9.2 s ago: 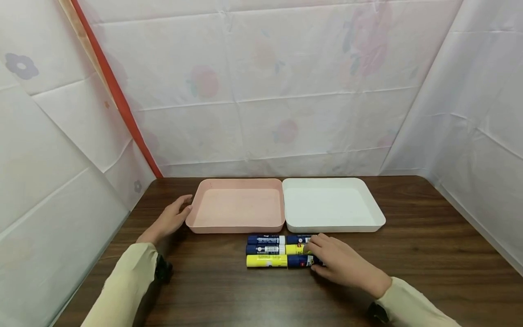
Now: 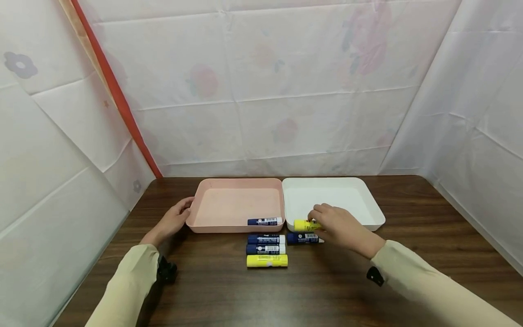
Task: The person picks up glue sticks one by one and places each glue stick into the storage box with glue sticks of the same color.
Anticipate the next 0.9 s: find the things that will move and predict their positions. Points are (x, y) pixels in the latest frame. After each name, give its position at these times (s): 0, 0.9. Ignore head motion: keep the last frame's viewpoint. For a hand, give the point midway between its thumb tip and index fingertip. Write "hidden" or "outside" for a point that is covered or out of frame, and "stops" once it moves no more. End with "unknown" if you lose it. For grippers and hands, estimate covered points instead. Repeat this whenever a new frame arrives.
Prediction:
yellow glue stick: (310, 225) (330, 206)
right hand: (306, 228) (326, 208)

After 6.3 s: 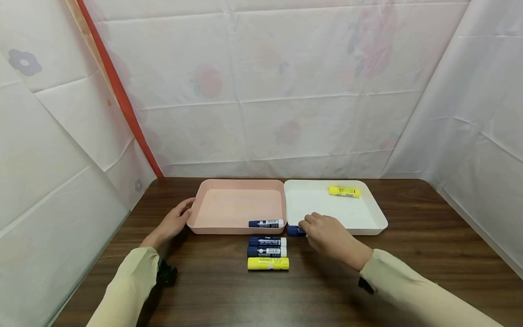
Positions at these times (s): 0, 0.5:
blue glue stick: (300, 231) (292, 222)
right hand: (300, 231) (292, 221)

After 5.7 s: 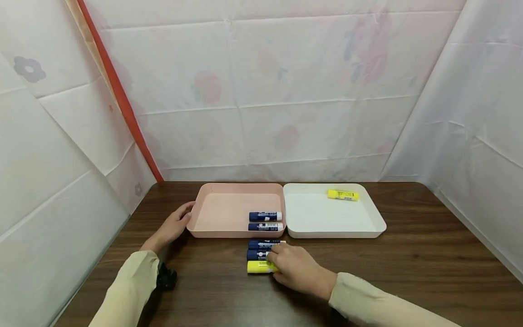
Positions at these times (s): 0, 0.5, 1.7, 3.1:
yellow glue stick: (266, 267) (266, 267) (270, 255) (297, 224)
right hand: (265, 270) (267, 270) (269, 256) (295, 227)

